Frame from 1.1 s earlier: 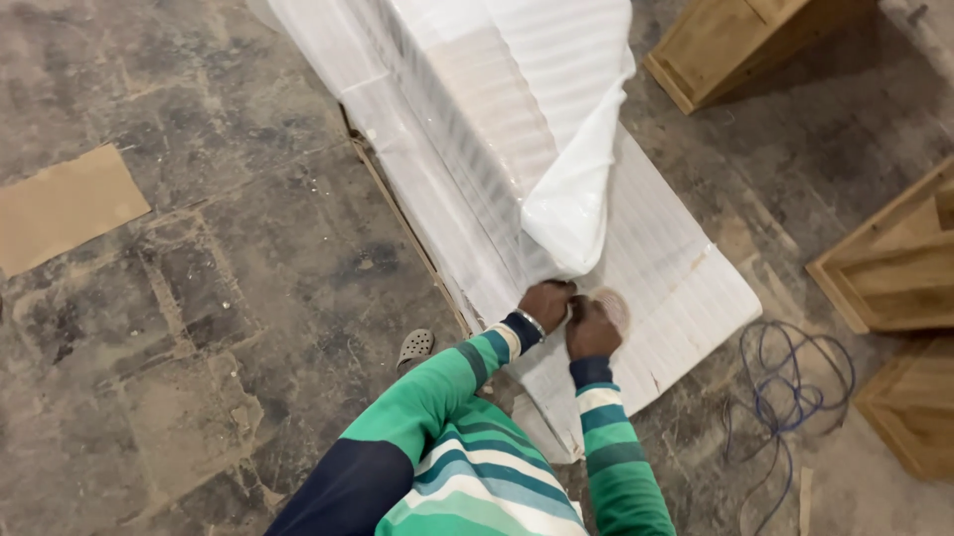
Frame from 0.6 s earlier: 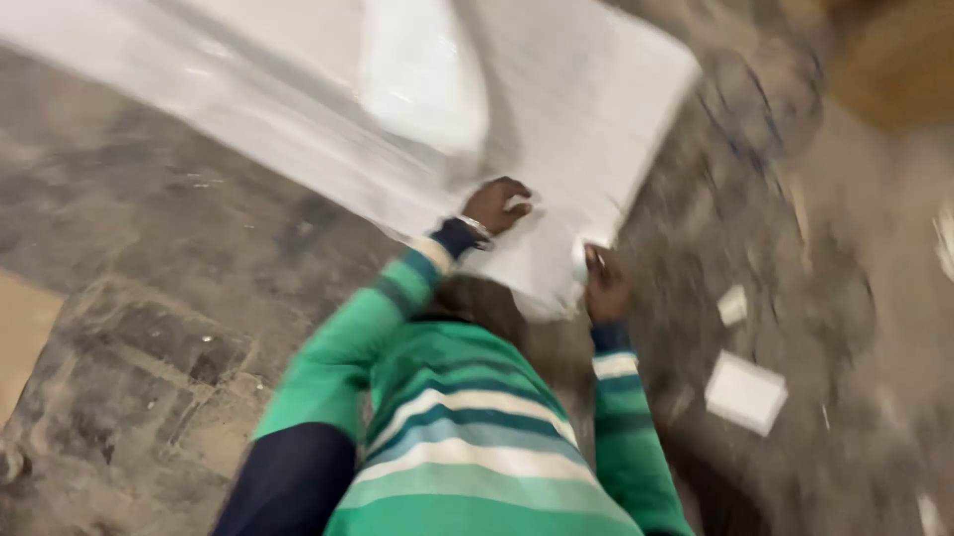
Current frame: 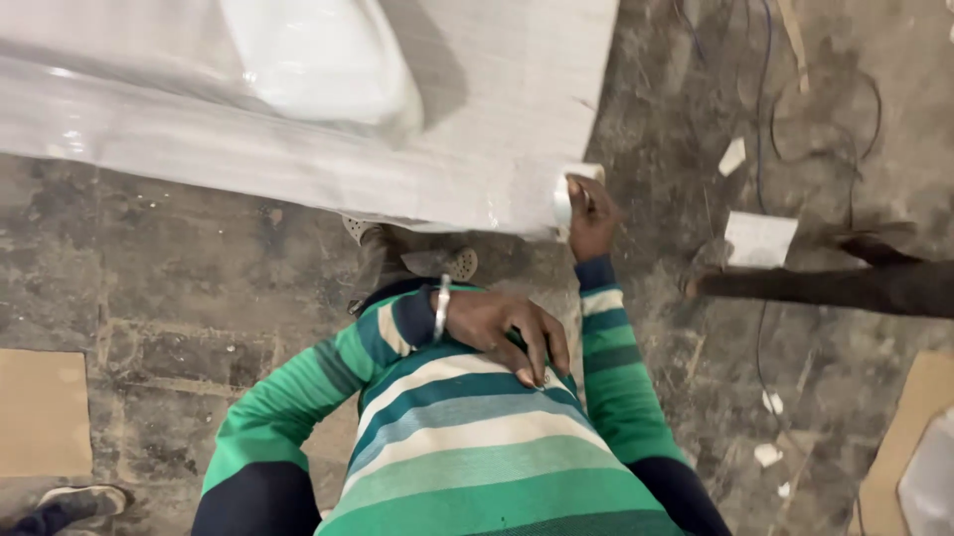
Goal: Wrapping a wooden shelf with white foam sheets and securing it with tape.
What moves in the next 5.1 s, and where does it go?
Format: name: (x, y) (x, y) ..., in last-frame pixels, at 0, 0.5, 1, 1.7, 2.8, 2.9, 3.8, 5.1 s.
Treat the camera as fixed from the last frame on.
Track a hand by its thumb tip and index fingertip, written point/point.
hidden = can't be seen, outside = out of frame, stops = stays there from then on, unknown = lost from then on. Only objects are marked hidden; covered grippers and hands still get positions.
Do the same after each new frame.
roll of clear tape: (577, 197) (661, 319) (659, 247) (675, 270) (664, 266) (664, 261) (245, 215) (54, 275)
small white sticker label: hidden hidden (479, 382) outside outside stops
left hand: (529, 384)/(548, 382) (468, 320)/(487, 314) (454, 398)/(507, 364) outside (265, 71)/outside (271, 87)/(226, 3) (290, 207)/(286, 166) outside
right hand: (572, 185)/(569, 176) (668, 295)/(670, 291) (635, 223)/(636, 223) (647, 235)/(652, 239) (639, 237)/(648, 234) (643, 233)/(653, 229) (223, 231)/(194, 224) unknown

